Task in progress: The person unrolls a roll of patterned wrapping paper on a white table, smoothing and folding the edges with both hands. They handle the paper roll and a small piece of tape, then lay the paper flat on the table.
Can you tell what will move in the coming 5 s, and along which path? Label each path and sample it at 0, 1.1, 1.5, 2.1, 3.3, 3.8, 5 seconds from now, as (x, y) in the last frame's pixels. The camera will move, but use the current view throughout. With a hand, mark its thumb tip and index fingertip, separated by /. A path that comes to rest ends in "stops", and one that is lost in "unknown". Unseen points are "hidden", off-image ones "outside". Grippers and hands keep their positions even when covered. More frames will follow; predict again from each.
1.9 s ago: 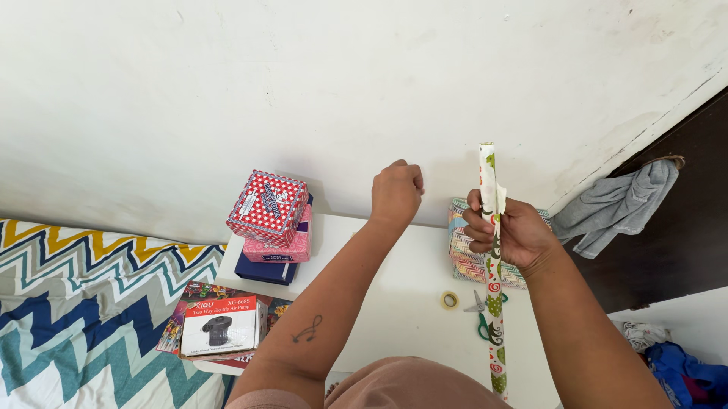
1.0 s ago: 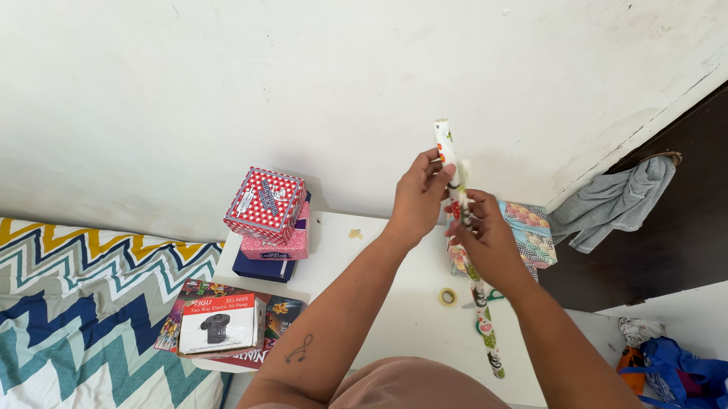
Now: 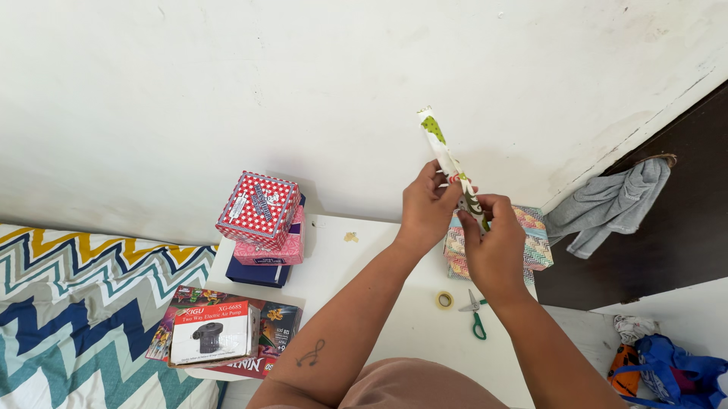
heart-patterned wrapping paper roll: (477, 212) (509, 222) (494, 215) (492, 212) (479, 216) (478, 216) (480, 190)
left hand: (456, 184)/(454, 166) (483, 194)/(475, 167) (469, 187)/(462, 145) (470, 169)/(469, 160) (473, 176)/(476, 172) (472, 171)/(480, 168) (458, 205)/(468, 207)
right hand: (461, 213)/(475, 205) (500, 211)/(505, 204) (495, 207)/(498, 207) (496, 213)/(508, 210) (501, 215)/(478, 208) (492, 214)/(473, 214) (484, 212)/(472, 194)

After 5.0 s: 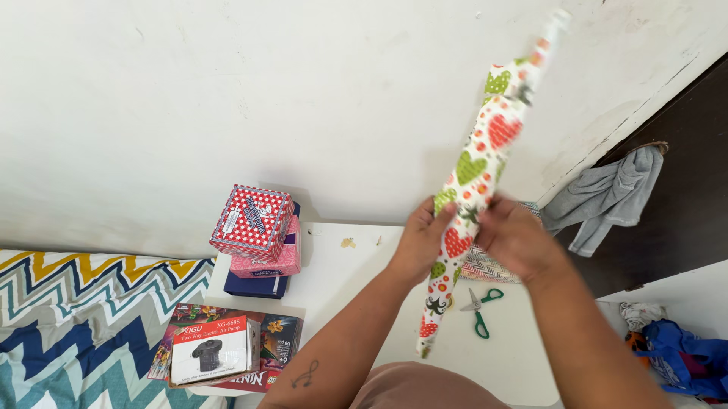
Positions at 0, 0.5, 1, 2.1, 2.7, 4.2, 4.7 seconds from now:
heart-patterned wrapping paper roll: (474, 187) (466, 205) (471, 204) (476, 198) (545, 217) (577, 238) (587, 225)
left hand: (453, 204)/(463, 206) (435, 190)/(442, 193) (439, 200)/(441, 198) (457, 177)/(443, 144) (437, 176)/(425, 141) (426, 229)/(433, 214) (419, 217)/(435, 216)
right hand: (480, 210)/(466, 193) (463, 239)/(460, 219) (530, 170)/(487, 165) (479, 211)/(477, 204) (480, 212)/(492, 203) (486, 240)/(486, 234) (493, 232)/(500, 227)

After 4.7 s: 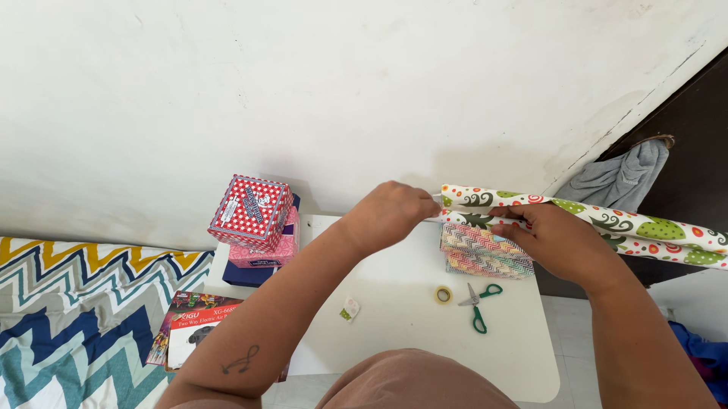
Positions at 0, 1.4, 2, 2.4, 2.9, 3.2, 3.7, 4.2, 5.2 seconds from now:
heart-patterned wrapping paper roll: (586, 222) (565, 270) (582, 271) (587, 276) (591, 270) (594, 271) (594, 273) (532, 224) (491, 249)
left hand: (417, 212)/(433, 211) (415, 190)/(410, 197) (423, 185)/(417, 185) (449, 204)/(443, 210) (398, 176)/(388, 180) (474, 227)/(457, 211) (424, 176)/(414, 186) (425, 207)/(457, 185) (475, 208)/(474, 179)
right hand: (491, 228)/(499, 223) (495, 239)/(504, 227) (526, 255)/(534, 236) (527, 251)/(534, 234) (533, 246)/(539, 229) (534, 244)/(539, 229) (539, 243)/(544, 229) (500, 248)/(509, 232) (509, 236)/(485, 222)

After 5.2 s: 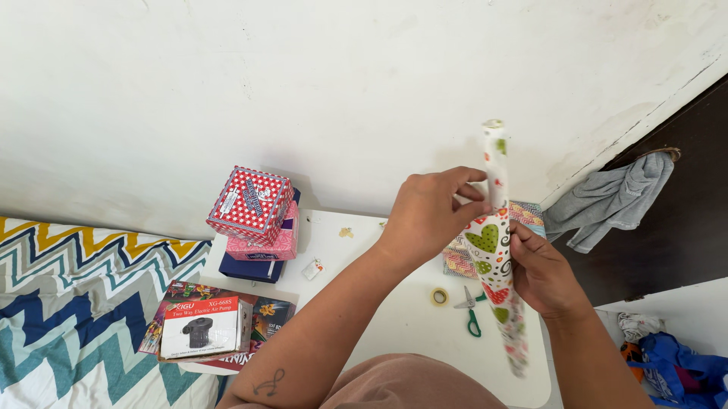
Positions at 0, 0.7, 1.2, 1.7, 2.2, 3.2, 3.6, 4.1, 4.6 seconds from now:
heart-patterned wrapping paper roll: (495, 250) (502, 251) (500, 239) (585, 264) (585, 284) (503, 293) (477, 286) (480, 269) (480, 258)
left hand: (483, 208)/(482, 179) (474, 188)/(495, 173) (453, 192)/(467, 180) (419, 159)/(427, 149) (441, 210)/(438, 209) (463, 228)/(423, 168) (469, 222)/(455, 194) (493, 224)/(488, 206) (484, 207)/(488, 199)
right hand: (513, 237)/(489, 223) (512, 214)/(479, 211) (506, 220)/(486, 227) (502, 239)/(505, 239) (485, 253)/(484, 252) (503, 249)/(480, 253) (502, 237)/(462, 241) (499, 227)/(465, 225) (502, 220)/(474, 215)

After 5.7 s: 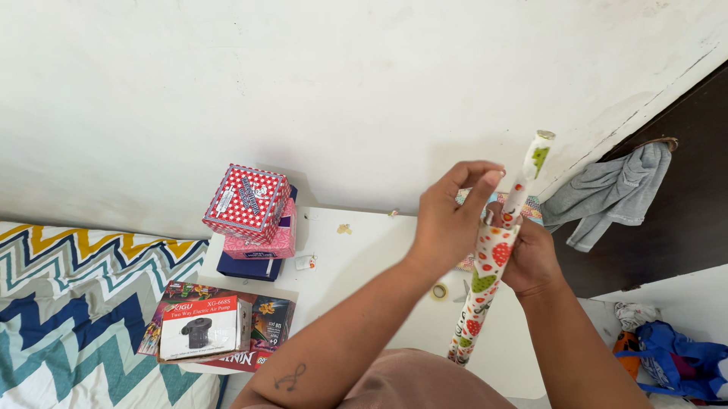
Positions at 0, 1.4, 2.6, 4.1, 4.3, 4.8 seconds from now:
heart-patterned wrapping paper roll: (495, 250) (470, 250) (469, 257) (464, 253) (469, 261) (465, 243)
left hand: (494, 178)/(500, 175) (491, 177)/(485, 166) (489, 202)/(494, 192) (492, 181)/(484, 182) (498, 183)/(491, 179) (482, 173)/(479, 159)
right hand: (510, 215)/(494, 215) (486, 201)/(474, 206) (491, 207)/(467, 215) (470, 212)/(459, 210) (474, 207)/(466, 209) (470, 220)/(472, 199)

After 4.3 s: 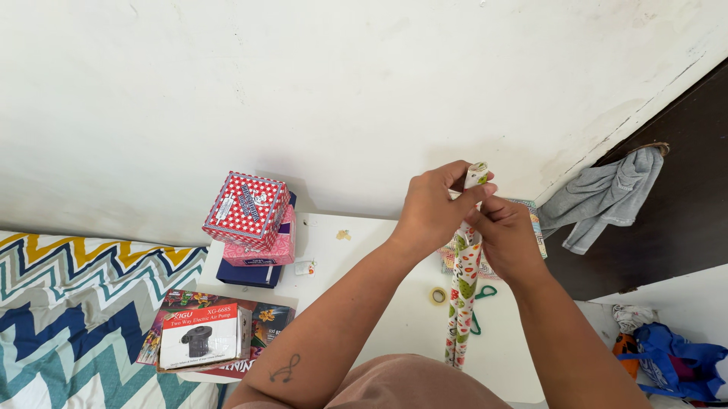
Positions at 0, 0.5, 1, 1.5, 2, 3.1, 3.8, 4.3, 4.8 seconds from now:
heart-patterned wrapping paper roll: (464, 264) (460, 246) (471, 226) (457, 228) (445, 234) (434, 228) (449, 225) (458, 226) (458, 219)
left hand: (491, 187)/(485, 183) (475, 177)/(473, 164) (457, 194)/(443, 161) (448, 199)/(451, 177) (454, 200)/(439, 170) (433, 182)/(434, 158) (466, 197)/(471, 169) (472, 193)/(480, 181) (471, 180)/(467, 164)
right hand: (469, 210)/(461, 213) (465, 224)/(466, 203) (477, 210)/(492, 201) (474, 205)/(502, 186) (462, 207)/(492, 186) (509, 219)/(483, 192) (472, 243)/(440, 239) (474, 242)/(445, 224) (468, 242)/(449, 214)

